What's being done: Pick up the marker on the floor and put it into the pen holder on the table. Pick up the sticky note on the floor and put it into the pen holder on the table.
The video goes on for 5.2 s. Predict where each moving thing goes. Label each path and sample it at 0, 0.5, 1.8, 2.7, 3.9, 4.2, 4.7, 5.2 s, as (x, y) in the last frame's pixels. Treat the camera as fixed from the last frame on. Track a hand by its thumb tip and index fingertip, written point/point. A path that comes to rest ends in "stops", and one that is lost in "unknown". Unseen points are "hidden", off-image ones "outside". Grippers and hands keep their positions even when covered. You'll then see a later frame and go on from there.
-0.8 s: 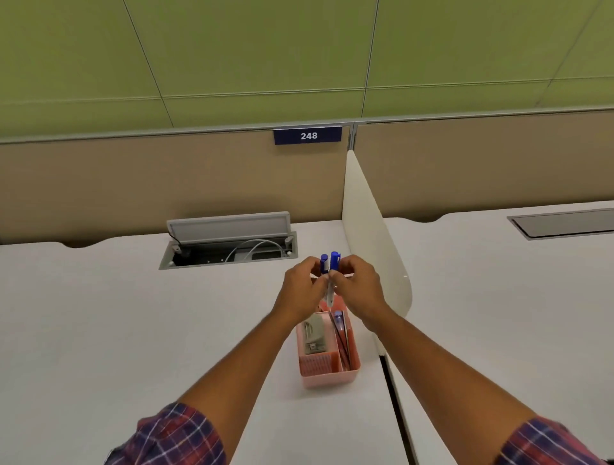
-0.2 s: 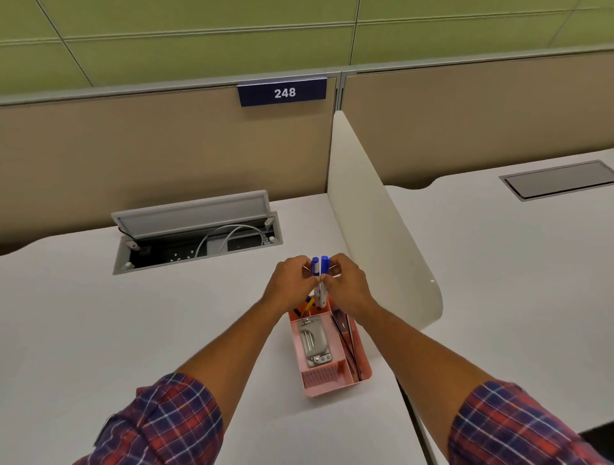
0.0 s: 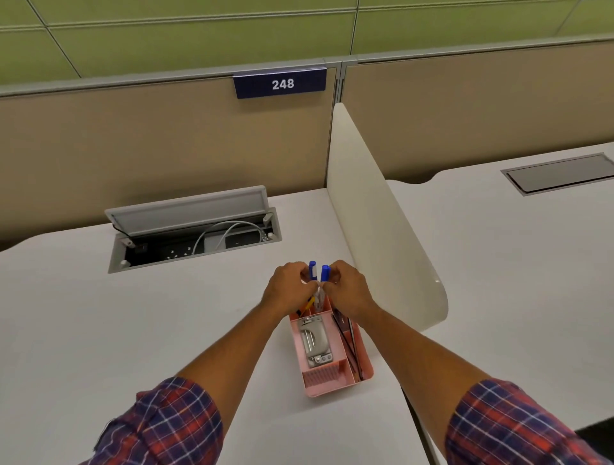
blue-capped marker: (313, 275) (314, 286) (317, 295) stops
left hand: (315, 286)/(311, 282) (316, 292)/(310, 285) outside outside outside outside outside outside
right hand: (326, 286)/(327, 278) (325, 294)/(325, 289) outside outside outside outside outside outside

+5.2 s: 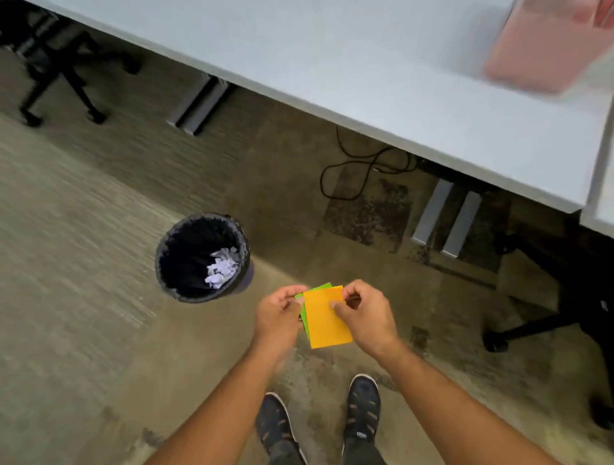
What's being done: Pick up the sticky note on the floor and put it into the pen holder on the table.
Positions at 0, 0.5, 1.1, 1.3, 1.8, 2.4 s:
green sticky note: (309, 305) (432, 250) (544, 112) hidden hidden hidden
orange sticky note: (327, 317) (441, 303) (527, 162) (522, 48) outside outside
left hand: (298, 306)/(308, 295) (398, 269)/(404, 249) (473, 104)/(504, 94) (474, 21)/(505, 13) outside outside
right hand: (333, 305)/(343, 304) (445, 276)/(472, 253) (535, 158)/(531, 106) (517, 94)/(533, 30) outside outside

